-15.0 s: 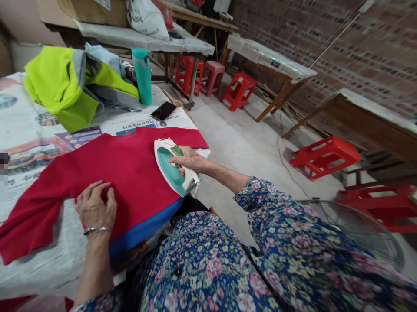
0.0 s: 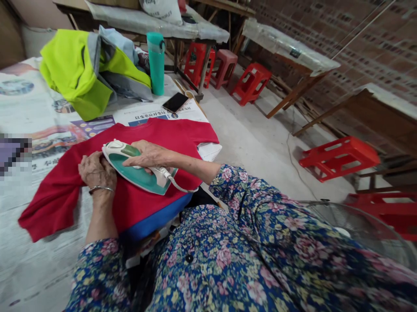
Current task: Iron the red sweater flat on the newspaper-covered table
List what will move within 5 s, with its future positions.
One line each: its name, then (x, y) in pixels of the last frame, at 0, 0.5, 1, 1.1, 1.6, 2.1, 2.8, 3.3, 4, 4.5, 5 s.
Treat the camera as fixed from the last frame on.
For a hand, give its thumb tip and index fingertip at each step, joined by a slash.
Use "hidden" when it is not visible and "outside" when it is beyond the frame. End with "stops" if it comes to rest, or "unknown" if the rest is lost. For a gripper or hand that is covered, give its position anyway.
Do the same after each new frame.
teal and white iron: (136, 166) (141, 175) (168, 175) (174, 171) (169, 172) (162, 180) (173, 173) (172, 172) (171, 172) (173, 171) (175, 169)
red sweater with blue hem: (138, 176) (138, 176) (138, 176) (138, 176) (138, 176) (138, 176) (138, 176) (138, 176) (138, 176) (142, 167) (143, 161)
left hand: (104, 159)/(107, 153) (86, 158)/(97, 155) (96, 159)/(101, 158) (97, 159)/(102, 158) (97, 158)/(102, 158) (98, 158)/(104, 159) (101, 158)/(104, 160) (106, 160)/(107, 162) (167, 134)/(167, 127) (166, 144)/(171, 139) (173, 127)/(172, 125)
right hand: (120, 166)/(130, 159) (131, 183)/(139, 173) (167, 177)/(168, 170) (170, 170)/(170, 165) (168, 172)/(167, 166) (166, 191)/(164, 183) (172, 172)/(176, 168) (166, 176)/(167, 170) (158, 176)/(158, 169) (157, 177)/(163, 169) (157, 180)/(170, 170)

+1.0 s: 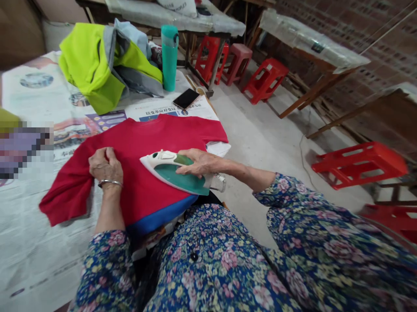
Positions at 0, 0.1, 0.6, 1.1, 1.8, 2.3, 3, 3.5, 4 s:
teal and white iron: (176, 172) (181, 168) (177, 169) (170, 176) (180, 170) (179, 169) (179, 169) (181, 168) (183, 167)
left hand: (107, 152)/(112, 151) (108, 152)/(113, 151) (108, 151)/(113, 151) (109, 151)/(114, 152) (112, 151)/(115, 154) (117, 153)/(118, 155) (176, 131)/(176, 123) (174, 140)/(179, 135) (182, 123)/(181, 121)
right hand: (174, 173)/(175, 167) (178, 167)/(178, 162) (176, 169)/(175, 163) (173, 187)/(171, 180) (180, 169)/(184, 166) (173, 172)/(175, 167) (166, 172)/(166, 165) (165, 173)/(171, 166) (165, 177)/(178, 167)

